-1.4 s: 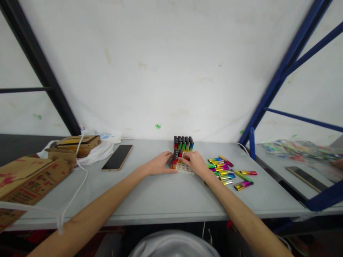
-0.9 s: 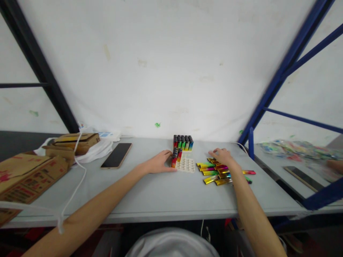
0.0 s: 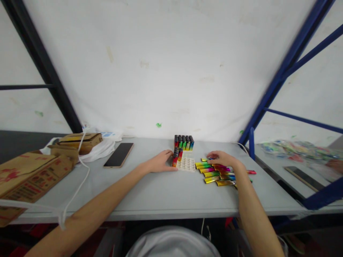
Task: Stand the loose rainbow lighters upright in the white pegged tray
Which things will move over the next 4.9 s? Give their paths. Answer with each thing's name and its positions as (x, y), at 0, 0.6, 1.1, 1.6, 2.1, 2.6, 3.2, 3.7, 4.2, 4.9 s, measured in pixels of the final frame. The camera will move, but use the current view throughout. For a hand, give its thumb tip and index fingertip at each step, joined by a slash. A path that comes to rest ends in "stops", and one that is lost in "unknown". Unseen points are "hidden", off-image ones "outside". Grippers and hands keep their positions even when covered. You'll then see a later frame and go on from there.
blue and gold lighter: (207, 158) (204, 154) (201, 149) (198, 148) (197, 153) (195, 154) (191, 153) (187, 154) (185, 155) (180, 155)
right hand: (207, 162)/(207, 159) (205, 155)/(207, 155) (199, 146)/(199, 145) (194, 145)/(193, 150) (192, 150)/(196, 157) (189, 152)/(194, 159) (186, 151)/(189, 157) (182, 155)/(186, 161) (181, 157)/(183, 160) (178, 159)/(182, 160)

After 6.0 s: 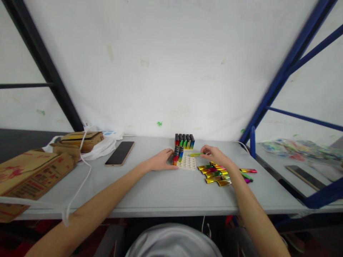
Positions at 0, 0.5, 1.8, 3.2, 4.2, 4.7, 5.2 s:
green and gold lighter: (196, 155) (196, 148) (191, 151) (180, 158) stops
red and gold lighter: (223, 159) (223, 159) (223, 159) hidden (206, 140) (194, 150) (194, 147)
right hand: (200, 156)/(201, 155) (197, 145)/(196, 147) (186, 151)/(189, 156) (206, 149)/(207, 152) (207, 142)/(205, 141) (193, 143)/(194, 152) (191, 145)/(190, 152)

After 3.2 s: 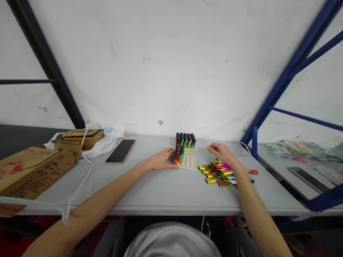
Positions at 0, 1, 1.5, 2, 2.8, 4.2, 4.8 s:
red and gold lighter: hidden (208, 140) (195, 149) (195, 147) (194, 152) (192, 153) (188, 152)
right hand: (207, 148)/(208, 152) (209, 142)/(206, 141) (194, 142)/(195, 151) (192, 144)/(191, 151) (188, 150)/(193, 157) (187, 151)/(192, 158) (185, 153)/(189, 159)

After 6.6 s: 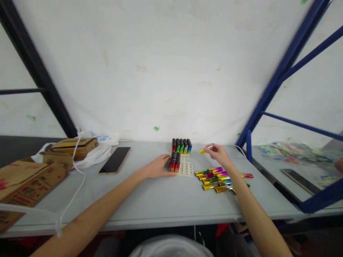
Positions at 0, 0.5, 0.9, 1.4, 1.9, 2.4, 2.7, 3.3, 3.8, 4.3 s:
gold lighter: (206, 150) (189, 149) (187, 154) (188, 154) (182, 158) stops
green and gold lighter: hidden hidden hidden hidden hidden hidden (202, 173) (196, 149) (192, 149) (194, 151)
right hand: (204, 148)/(205, 151) (189, 140)/(188, 149) (185, 146)/(188, 157) (186, 145)/(182, 154) (182, 153)/(184, 153) (182, 160)/(181, 157) (202, 170)/(198, 166) (196, 149)/(194, 148) (191, 142)/(188, 146) (188, 147)/(192, 158)

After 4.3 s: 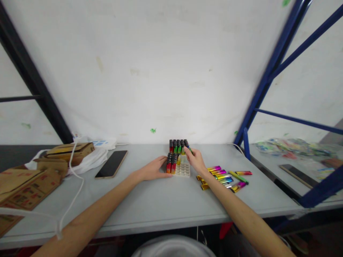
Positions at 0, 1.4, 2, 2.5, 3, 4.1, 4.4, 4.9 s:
green and gold lighter: (190, 151) (184, 155) (179, 159) stops
magenta and gold lighter: hidden hidden hidden (205, 176) (205, 176) (191, 145) (190, 150) (188, 155)
right hand: (185, 148)/(189, 158) (180, 155)/(186, 159) (177, 161)/(183, 163) (183, 158)/(188, 164) (217, 172)/(212, 167) (192, 140)/(191, 138) (188, 143)/(186, 146) (186, 146)/(190, 157)

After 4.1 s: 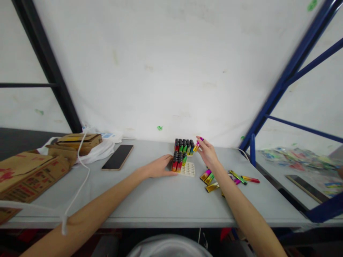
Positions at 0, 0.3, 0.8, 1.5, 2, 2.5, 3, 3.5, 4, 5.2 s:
magenta and gold lighter: (198, 145) (196, 150) (194, 154) (191, 153) (188, 157) (184, 162) stops
right hand: (199, 139)/(197, 138) (195, 142)/(192, 145) (192, 145)/(195, 156) (193, 144)/(186, 155) (186, 151)/(187, 152) (185, 157)/(186, 156) (185, 157)/(185, 155) (216, 179)/(213, 178) (225, 191)/(218, 191) unknown

